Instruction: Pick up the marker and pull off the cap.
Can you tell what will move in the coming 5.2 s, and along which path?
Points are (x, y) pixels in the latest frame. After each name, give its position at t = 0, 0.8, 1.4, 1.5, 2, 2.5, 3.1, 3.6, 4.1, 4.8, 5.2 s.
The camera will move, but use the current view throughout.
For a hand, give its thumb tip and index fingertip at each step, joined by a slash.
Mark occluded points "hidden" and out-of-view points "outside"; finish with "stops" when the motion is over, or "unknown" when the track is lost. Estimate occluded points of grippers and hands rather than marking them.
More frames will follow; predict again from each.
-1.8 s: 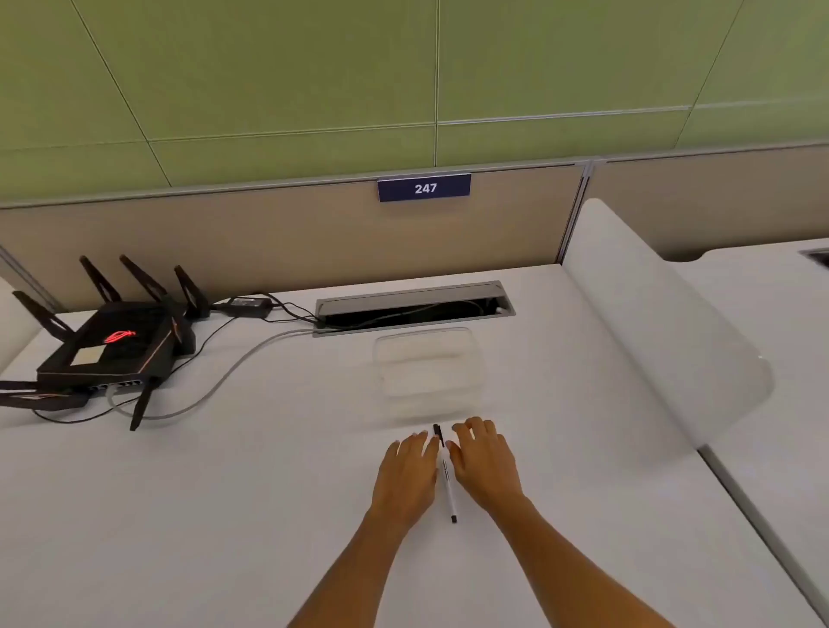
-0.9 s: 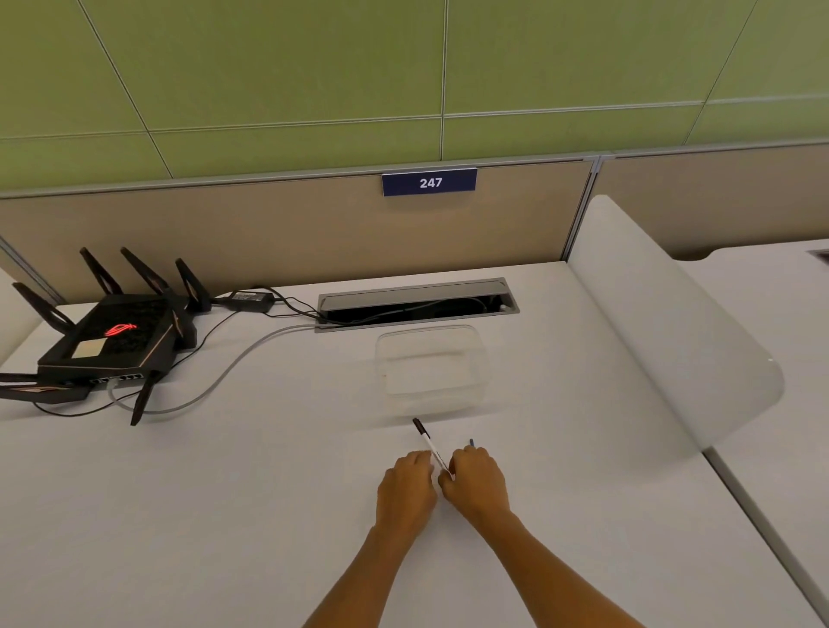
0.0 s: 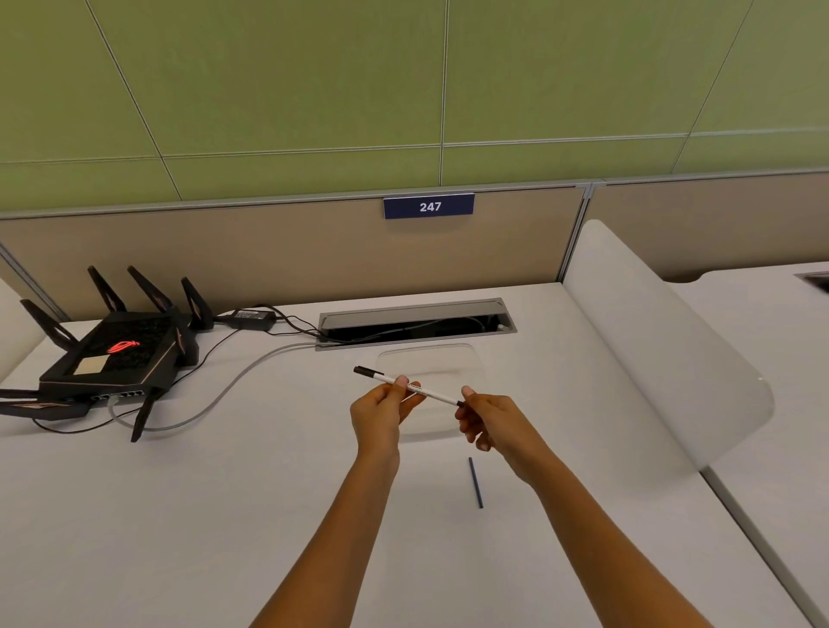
white marker with black top: (409, 387) (408, 372) (414, 363) (412, 363) (408, 366) (408, 370) (406, 380) (406, 385) (409, 389) (366, 430) (382, 442)
small black end cap: (461, 404) (467, 387) (471, 374) (469, 373) (468, 377) (466, 381) (466, 389) (465, 393) (497, 429) (533, 471) (532, 474)
left hand: (403, 379)/(409, 382) (405, 365)/(410, 370) (409, 356)/(414, 361) (408, 357)/(413, 362) (404, 359)/(409, 364) (404, 365)/(410, 369) (402, 374)/(407, 377) (401, 377)/(407, 381) (404, 382)/(410, 388) (366, 428)/(370, 434) (382, 440)/(386, 441)
right hand: (466, 388)/(455, 420) (465, 384)/(462, 386) (471, 381)/(471, 377) (471, 379)/(471, 374) (469, 374)/(467, 372) (471, 378)/(464, 384) (470, 389)/(465, 391) (468, 386)/(461, 400) (467, 399)/(463, 398) (546, 480)/(542, 475) (539, 483)/(542, 476)

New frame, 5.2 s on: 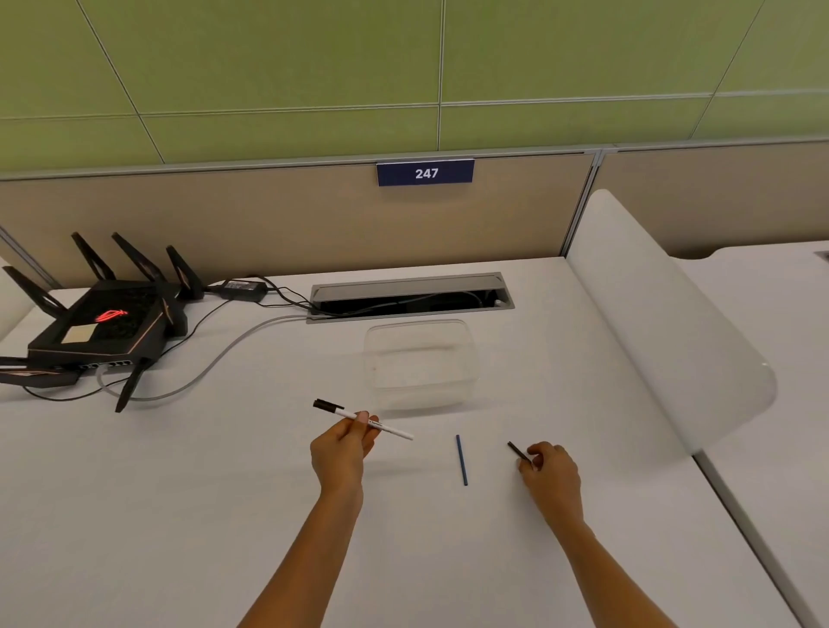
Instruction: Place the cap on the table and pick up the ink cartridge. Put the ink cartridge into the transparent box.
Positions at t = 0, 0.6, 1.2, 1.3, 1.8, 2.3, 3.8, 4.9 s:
white marker with black top: (363, 420) (405, 441) (416, 431) (419, 421) (420, 380) (393, 416) (332, 456) (337, 450)
thin blue ink cartridge: hidden hidden (407, 467) (407, 463) (405, 444) (413, 435) (401, 437) (385, 351)
transparent plastic box: (420, 364) (420, 364) (420, 364) (420, 364) (420, 364) (420, 364) (420, 364) (418, 345)
left hand: (364, 417)/(368, 418) (406, 442)/(393, 425) (391, 512)/(361, 481) (391, 511)/(361, 481) (389, 515)/(360, 483) (377, 461)/(363, 445) (328, 452)/(330, 453) (332, 448)/(336, 449)
right hand: (526, 462)/(530, 455) (409, 451)/(406, 452) (407, 448)/(409, 445) (407, 443)/(410, 437) (408, 404)/(411, 398) (396, 454)/(402, 455) (396, 446)/(409, 449) (380, 343)/(387, 349)

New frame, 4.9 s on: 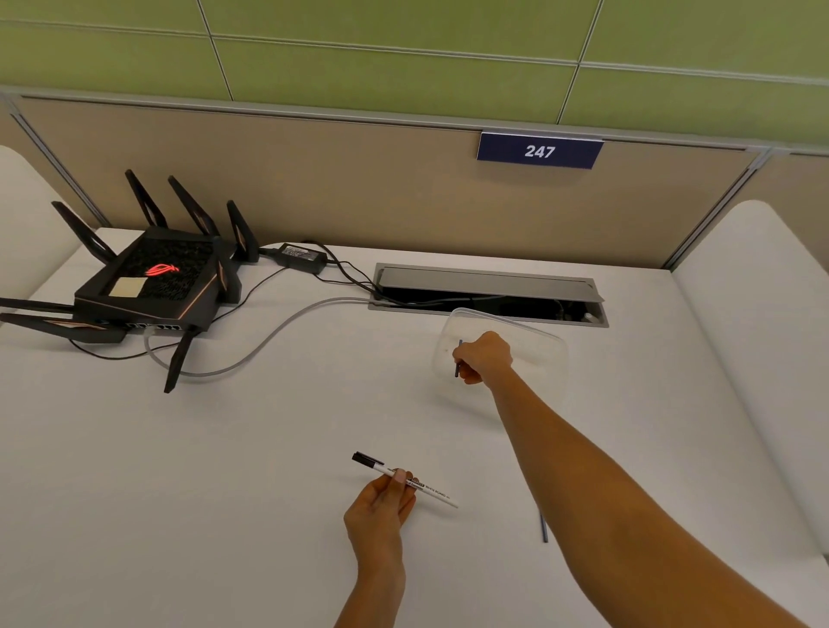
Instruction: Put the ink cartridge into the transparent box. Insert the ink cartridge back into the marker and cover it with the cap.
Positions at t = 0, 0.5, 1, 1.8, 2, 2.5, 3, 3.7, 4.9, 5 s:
white marker with black top: (405, 480) (405, 481) (407, 483) (415, 481) (417, 482) (420, 483) (426, 485) (431, 492) (463, 498) (465, 498)
thin blue ink cartridge: (459, 360) (452, 364) (448, 364) (449, 362) (448, 369) (446, 383) stops
transparent plastic box: (503, 363) (501, 362) (501, 361) (501, 364) (501, 369) (498, 383) stops
left hand: (401, 478)/(404, 478) (401, 478)/(404, 479) (402, 480)/(405, 482) (411, 476)/(414, 477) (413, 477)/(416, 478) (415, 479)/(418, 480) (424, 482)/(426, 484) (428, 491)/(430, 494) (457, 498)/(461, 504) (459, 498)/(464, 503)
right hand: (458, 352)/(466, 361) (452, 357)/(461, 362) (447, 345)/(457, 353) (453, 386)/(452, 378) (455, 393)/(453, 387) (452, 407)/(453, 392) (544, 488)/(556, 496) (532, 518)/(533, 519) (518, 501)/(516, 491) (511, 500)/(515, 488)

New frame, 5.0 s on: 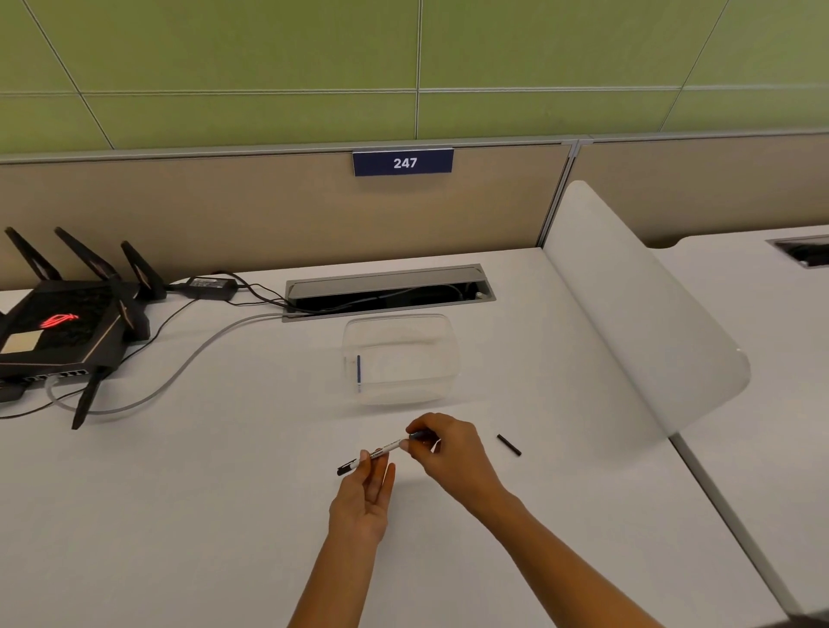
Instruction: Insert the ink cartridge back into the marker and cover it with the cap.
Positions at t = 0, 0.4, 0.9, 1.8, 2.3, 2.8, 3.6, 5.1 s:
white marker with black top: (376, 454) (374, 450) (374, 450) (368, 447) (366, 446) (362, 443) (371, 439) (367, 446)
small black end cap: (509, 445) (510, 446) (510, 446) (435, 447) (434, 451) (430, 450) (434, 438) (427, 445)
left hand: (370, 456)/(375, 459) (371, 452)/(373, 455) (370, 452)/(375, 454) (364, 448)/(370, 451) (363, 446)/(369, 450) (357, 444)/(363, 444) (364, 439)/(369, 437) (358, 445)/(364, 445)
right hand: (403, 437)/(408, 430) (495, 428)/(494, 431) (523, 456)/(524, 458) (454, 459)/(451, 457) (450, 457)/(452, 453) (448, 457)/(448, 458) (428, 433)/(431, 437) (430, 436)/(426, 447)

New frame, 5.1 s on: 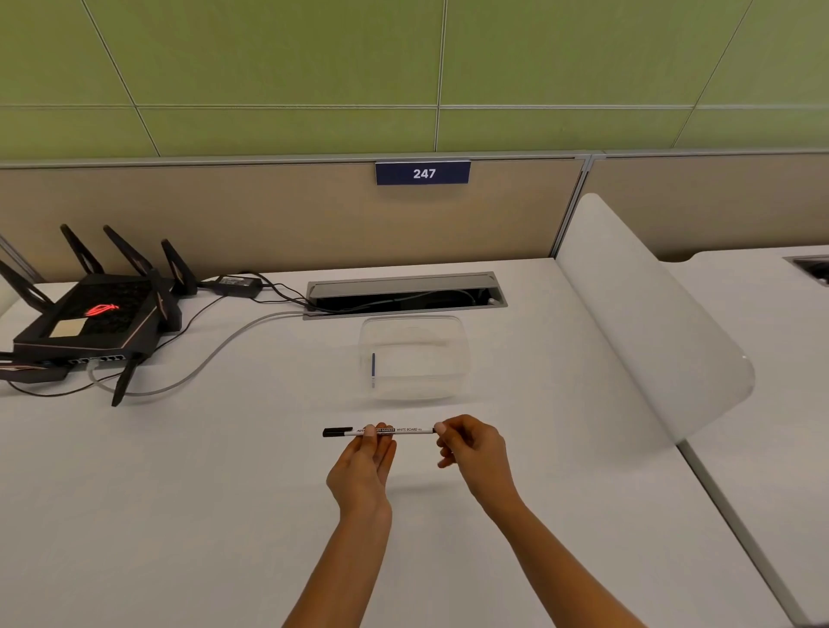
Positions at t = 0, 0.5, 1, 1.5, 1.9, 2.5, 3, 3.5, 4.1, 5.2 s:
white marker with black top: (380, 431) (379, 431) (380, 434) (380, 433) (383, 429) (403, 425) (404, 422) (403, 428) (411, 440) (425, 466)
small black end cap: (437, 430) (438, 430) (439, 435) (441, 432) (443, 429) (460, 414) (461, 407) (459, 422) hidden (433, 515)
left hand: (372, 430)/(377, 431) (371, 431)/(376, 432) (373, 434)/(378, 435) (374, 431)/(379, 432) (380, 429)/(384, 430) (399, 425)/(402, 425) (400, 423)/(402, 422) (397, 429)/(399, 426) (417, 441)/(420, 440) (413, 460)/(426, 469)
right hand: (440, 424)/(435, 434) (440, 421)/(434, 431) (440, 421)/(435, 445) (440, 428)/(437, 428) (448, 422)/(449, 423) (442, 422)/(463, 412) (436, 409)/(462, 405) (442, 425)/(456, 419) (427, 448)/(418, 445) (426, 464)/(427, 473)

